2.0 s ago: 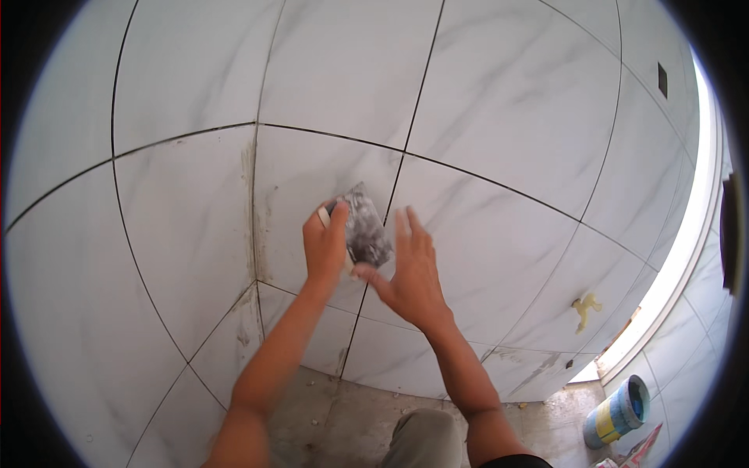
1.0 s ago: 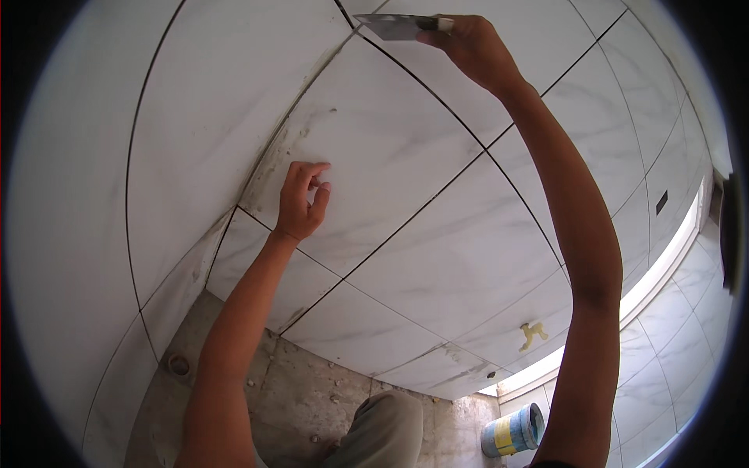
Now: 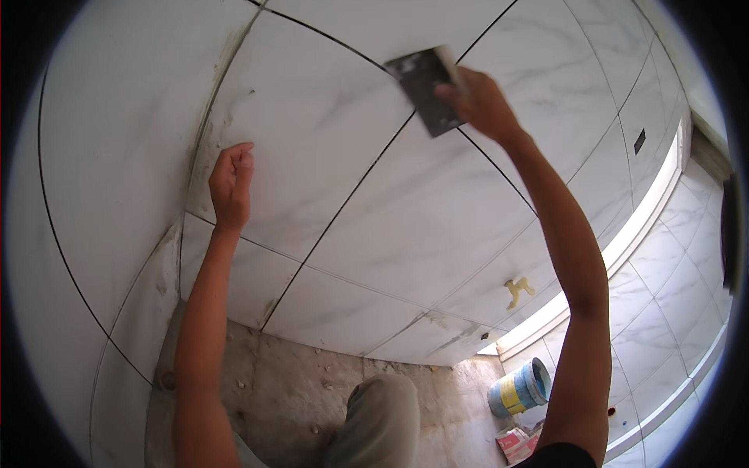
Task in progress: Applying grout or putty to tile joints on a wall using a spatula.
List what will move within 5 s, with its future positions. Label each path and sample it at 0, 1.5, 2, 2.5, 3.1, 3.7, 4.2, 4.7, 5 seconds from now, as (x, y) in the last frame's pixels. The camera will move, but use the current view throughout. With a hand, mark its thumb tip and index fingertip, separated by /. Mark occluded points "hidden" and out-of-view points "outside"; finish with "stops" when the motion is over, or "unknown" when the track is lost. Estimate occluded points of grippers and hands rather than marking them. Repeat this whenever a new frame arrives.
metal putty spatula with pale handle: (426, 89) (373, 81) (383, 69) (396, 83) (326, 25) (312, 22) (307, 8) (310, 52) (313, 61)
left hand: (245, 159)/(249, 149) (247, 170)/(251, 156) (248, 171)/(251, 156) (253, 167)/(254, 153) (295, 178)/(294, 163) (314, 196)/(318, 190) (311, 196)/(318, 193) stops
right hand: (440, 86)/(450, 83) (389, 68)/(386, 58) (398, 61)/(397, 57) (392, 87)/(404, 83) (339, 12)/(349, 8) (330, 2)/outside (322, 2)/(333, 1) (322, 33)/(331, 28) (308, 66)/(321, 59)

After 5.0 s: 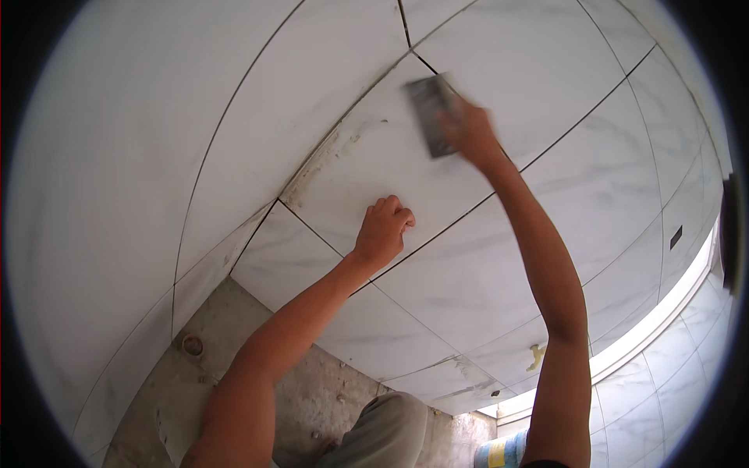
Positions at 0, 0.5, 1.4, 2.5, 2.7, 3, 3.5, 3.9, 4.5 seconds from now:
metal putty spatula with pale handle: (433, 113) (448, 116) (475, 198) (375, 116) (416, 86) (320, 175) (331, 168) (325, 155) (362, 164)
left hand: (393, 227)/(401, 228) (422, 297)/(420, 290) (124, 23)/outside unknown
right hand: (430, 117)/(439, 113) (435, 126)/(441, 127) (471, 199)/(473, 202) (384, 117)/(388, 118) (413, 89)/(417, 92) (329, 180)/(336, 183) (333, 183)/(340, 184) (322, 163)/(333, 160) (361, 162)/(372, 160)

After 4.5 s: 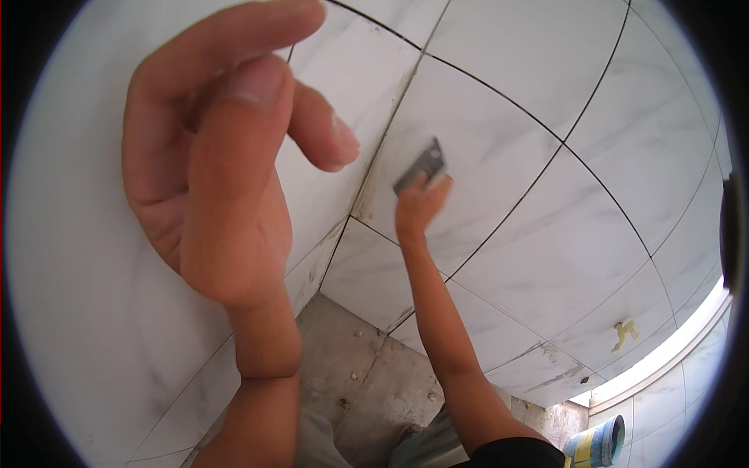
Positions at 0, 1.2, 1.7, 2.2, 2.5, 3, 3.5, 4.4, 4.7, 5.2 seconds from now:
metal putty spatula with pale handle: (423, 167) (469, 129) (426, 105) (449, 171) (432, 179) (405, 153) (430, 93) (472, 289) (477, 268) (438, 216)
left hand: (272, 87)/outside (505, 404)/(504, 390) (469, 442)/(518, 419) (470, 437)/(511, 415) (469, 438)/(514, 416) (473, 438)/(516, 416) (474, 438)/(519, 417) (496, 391)/(508, 384) (494, 297)/(510, 226) (449, 216)/(440, 209)
right hand: (421, 165)/(431, 161) (473, 143)/(450, 133) (435, 129)/(421, 123) (438, 173)/(431, 168) (433, 189)/(418, 182) (413, 179)/(404, 172) (448, 104)/(426, 99) (494, 291)/(494, 289) (478, 272)/(476, 270) (408, 412)/(395, 393)

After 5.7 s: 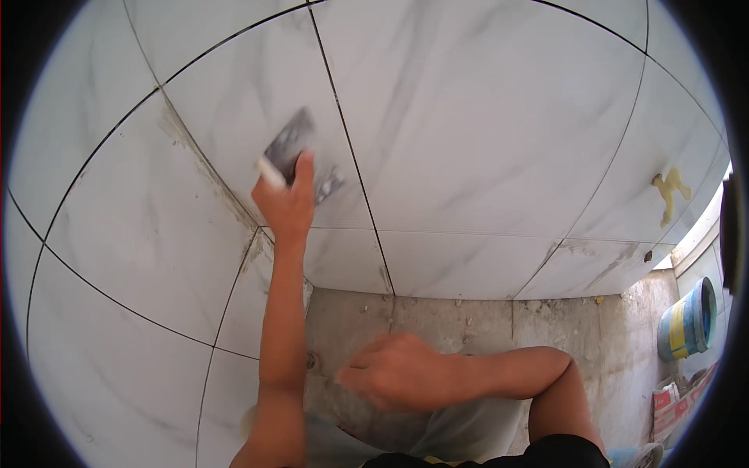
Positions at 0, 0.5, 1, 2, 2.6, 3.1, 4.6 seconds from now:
metal putty spatula with pale handle: (298, 158) (313, 104) (262, 125) (316, 93) (338, 201) (336, 107) (328, 190)
left hand: (303, 149)/(287, 148) (320, 108)/(306, 116) (277, 100)/(273, 116) (322, 101)/(298, 96) (332, 193)/(316, 185) (341, 95)/(331, 98) (321, 191)/(308, 199)
right hand: (364, 388)/(350, 378) (361, 394)/(354, 386) (358, 381)/(358, 373) (363, 387)/(356, 376) (371, 388)/(370, 376) (370, 387)/(362, 373) (378, 395)/(373, 383)

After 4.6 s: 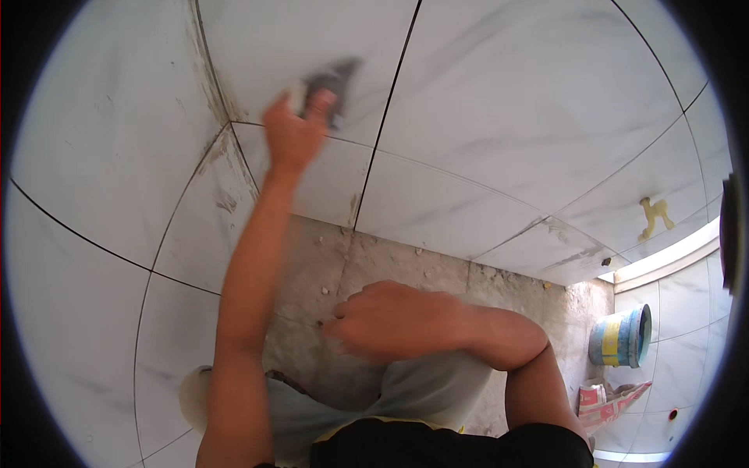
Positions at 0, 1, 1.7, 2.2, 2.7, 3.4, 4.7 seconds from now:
metal putty spatula with pale handle: (328, 91) (369, 106) (381, 106) (271, 92) (266, 90) (256, 86) (265, 90)
left hand: (323, 90)/(297, 98) (361, 109)/(349, 109) (390, 126)/(399, 83) (281, 102)/(265, 75) (287, 109)/(255, 80) (274, 111)/(248, 83) (269, 102)/(255, 90)
right hand: (354, 349)/(347, 333) (356, 322)/(345, 307) (366, 234)/(364, 228) (354, 255)/(350, 249) (348, 270)/(343, 264) (352, 278)/(343, 271) (254, 96)/(279, 104)

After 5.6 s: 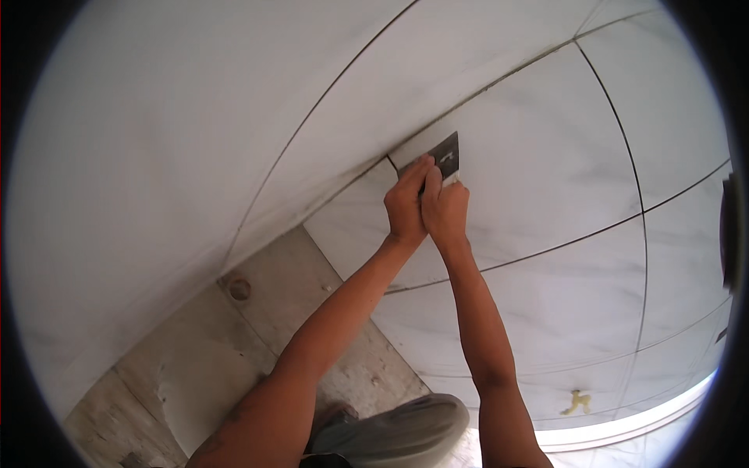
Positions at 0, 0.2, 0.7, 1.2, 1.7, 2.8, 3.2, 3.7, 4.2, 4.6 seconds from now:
metal putty spatula with pale handle: (437, 163) (422, 148) (431, 153) (425, 156) (428, 140) (564, 112) (386, 219) (366, 235) (427, 190) (402, 179)
left hand: (427, 171)/(425, 154) (418, 170)/(414, 155) (425, 174)/(420, 158) (419, 169)/(413, 154) (421, 164)/(417, 149) (565, 270)/(597, 236) (584, 321)/(617, 325) (566, 308)/(595, 313) (577, 357)/(596, 363) (603, 366)/(613, 369)
right hand: (425, 159)/(424, 183) (414, 162)/(414, 186) (420, 167)/(417, 178) (411, 161)/(410, 175) (417, 155)/(411, 171) (566, 99)/(571, 114) (402, 197)/(407, 199) (367, 229)/(370, 226) (439, 206)/(435, 196) (418, 186)/(415, 181)

